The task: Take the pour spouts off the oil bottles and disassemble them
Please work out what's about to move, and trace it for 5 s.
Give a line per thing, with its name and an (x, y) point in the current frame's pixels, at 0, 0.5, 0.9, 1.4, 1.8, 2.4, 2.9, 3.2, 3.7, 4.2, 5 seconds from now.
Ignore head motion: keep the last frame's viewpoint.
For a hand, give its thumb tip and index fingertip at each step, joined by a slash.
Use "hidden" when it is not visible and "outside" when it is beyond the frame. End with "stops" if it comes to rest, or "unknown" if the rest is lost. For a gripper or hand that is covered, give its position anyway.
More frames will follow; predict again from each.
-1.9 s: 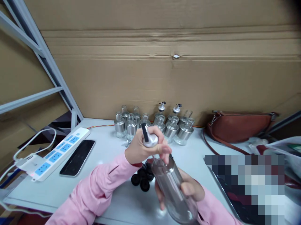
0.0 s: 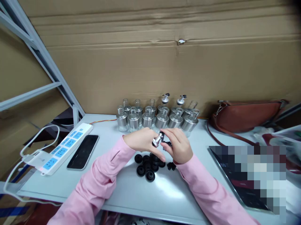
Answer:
metal pour spout: (157, 141) (151, 130) (154, 130) (159, 136) (154, 133) (152, 125) (154, 131) (157, 135) (163, 140) (162, 137) (157, 133)
black spout cap with strap: (162, 137) (168, 144) (167, 144) (172, 149) (177, 154) (178, 152) (174, 146) hidden hidden hidden hidden
small black spout tip: hidden hidden hidden hidden (160, 133) (161, 134) (161, 134) (161, 135) (168, 140) (168, 143) (173, 158)
left hand: (167, 161)/(150, 146) (156, 141)/(151, 131) (161, 139)/(154, 133) (165, 139)/(162, 138) (159, 135)/(156, 136) (155, 125)/(154, 128) (156, 131)/(156, 133) (160, 137)/(160, 138) (169, 143)/(166, 142) (168, 141)/(165, 139) (163, 136)/(159, 135)
right hand: (159, 143)/(157, 132) (168, 138)/(170, 143) (169, 139)/(168, 143) (168, 137)/(165, 138) (180, 158)/(183, 161) (182, 150)/(181, 152) (176, 144)/(178, 149) (174, 136)/(174, 140) (168, 138)/(167, 145) (169, 143)/(171, 151) (175, 156)/(174, 158)

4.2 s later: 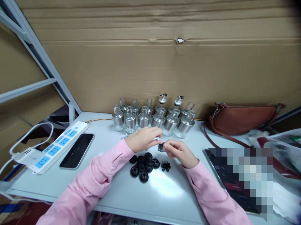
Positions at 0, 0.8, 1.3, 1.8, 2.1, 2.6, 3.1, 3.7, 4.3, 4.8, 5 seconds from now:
metal pour spout: (157, 138) (152, 134) (151, 134) (151, 134) (150, 133) (151, 133) (150, 132) (150, 146) (150, 151) stops
small black spout tip: (163, 144) (168, 159) (167, 159) (165, 162) (162, 165) (164, 163) hidden hidden hidden hidden hidden
left hand: (163, 143)/(159, 140) (157, 138)/(154, 136) (157, 138)/(154, 136) (157, 138)/(153, 136) (156, 138)/(153, 136) (156, 137)/(152, 136) (155, 128)/(152, 129) (149, 151)/(153, 142) (154, 160)/(153, 143) (152, 158)/(149, 146) (152, 158)/(149, 146)
right hand: (163, 145)/(165, 152) (169, 157)/(168, 159) (168, 158)/(168, 160) (163, 159)/(169, 164) (162, 163)/(166, 165) (164, 170)/(166, 163) (162, 154)/(162, 149) (152, 145)/(155, 145) (150, 149)/(155, 152) (150, 151)/(153, 155) (151, 154)/(151, 156)

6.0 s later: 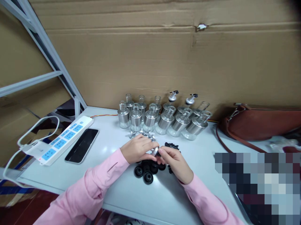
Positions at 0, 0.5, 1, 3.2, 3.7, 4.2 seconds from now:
glass oil bottle with steel sleeve: (169, 107) (169, 107) (169, 107) (214, 155) (198, 178) (199, 182)
metal pour spout: (155, 151) (153, 149) (132, 134) hidden hidden hidden
metal pour spout: (173, 97) (173, 97) (173, 97) (245, 123) (169, 159) (162, 166)
black rubber stopper: (159, 153) (158, 151) (184, 144) hidden hidden hidden
black spout cap with strap: (176, 92) (176, 92) (176, 92) (264, 109) (162, 154) (155, 159)
left hand: (158, 163)/(158, 147) (157, 158)/(157, 148) (141, 136)/(141, 136) (146, 145)/(149, 137) (154, 168)/(157, 150) (156, 164)/(155, 159)
right hand: (158, 149)/(160, 162) (157, 152)/(157, 155) (178, 148)/(174, 144) (234, 129)/(233, 123) (166, 165)/(165, 155) (161, 172)/(161, 156)

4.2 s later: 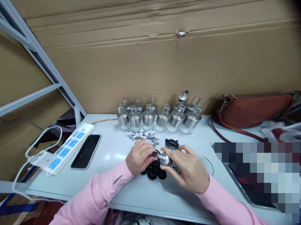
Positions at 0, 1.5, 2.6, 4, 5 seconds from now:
glass oil bottle with steel sleeve: (197, 167) (165, 110) (167, 104) stops
metal pour spout: (163, 159) (149, 144) (158, 151) (152, 149) (153, 154)
black spout cap with strap: (156, 154) (149, 138) (160, 150) (169, 142) hidden
left hand: (157, 158)/(157, 154) (147, 141)/(146, 143) (157, 157)/(158, 154) (153, 151)/(155, 148) (155, 157)/(157, 156)
right hand: (163, 165)/(161, 151) (163, 105)/(161, 105) (155, 153)/(161, 157) (170, 142)/(168, 143) (154, 157)/(155, 157)

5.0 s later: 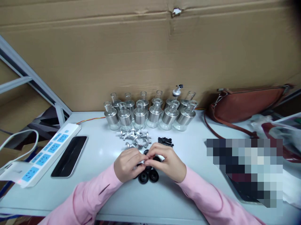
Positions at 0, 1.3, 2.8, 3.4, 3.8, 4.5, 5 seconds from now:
metal pour spout: (142, 162) (141, 150) (146, 160) (146, 169) (145, 167) (143, 164) (142, 164)
small black spout tip: (146, 161) (163, 149) hidden hidden hidden hidden hidden
black rubber stopper: hidden hidden (152, 160) (152, 170) (150, 167) (149, 165) (148, 165)
left hand: (146, 160)/(149, 160) (142, 154)/(147, 150) (154, 169)/(150, 150) (155, 186)/(139, 168) (152, 180)/(139, 171) (152, 182)/(137, 162) (149, 184)/(136, 166)
right hand: (144, 161)/(146, 161) (162, 148)/(161, 152) (148, 161)/(151, 164) (148, 173)/(158, 178) (151, 172)/(150, 169) (147, 166)/(152, 165) (151, 169)/(149, 171)

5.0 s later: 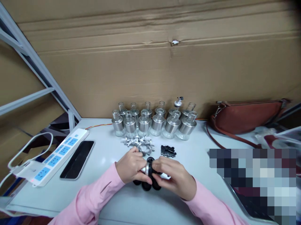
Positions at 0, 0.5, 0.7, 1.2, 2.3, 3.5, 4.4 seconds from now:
glass oil bottle with steel sleeve: (175, 112) (175, 112) (175, 112) (175, 112) (175, 112) (204, 98) (200, 188)
metal pour spout: (146, 169) (144, 168) (143, 171) (132, 145) hidden hidden hidden
metal pour spout: (178, 103) (178, 103) (178, 103) (178, 103) (178, 103) (273, 52) (179, 184)
black rubber stopper: (151, 169) (149, 169) (148, 172) (155, 156) (153, 181) hidden hidden
left hand: (152, 186)/(140, 171) (148, 174)/(133, 174) (147, 170)/(133, 176) (133, 146)/(136, 142) (138, 149)/(137, 138) (137, 148)/(137, 138) (179, 186)/(172, 176)
right hand: (154, 173)/(152, 175) (153, 175)/(149, 176) (154, 176)/(150, 181) (162, 159)/(154, 157) (151, 184)/(147, 180) (255, 60)/(251, 68) (175, 201)/(173, 180)

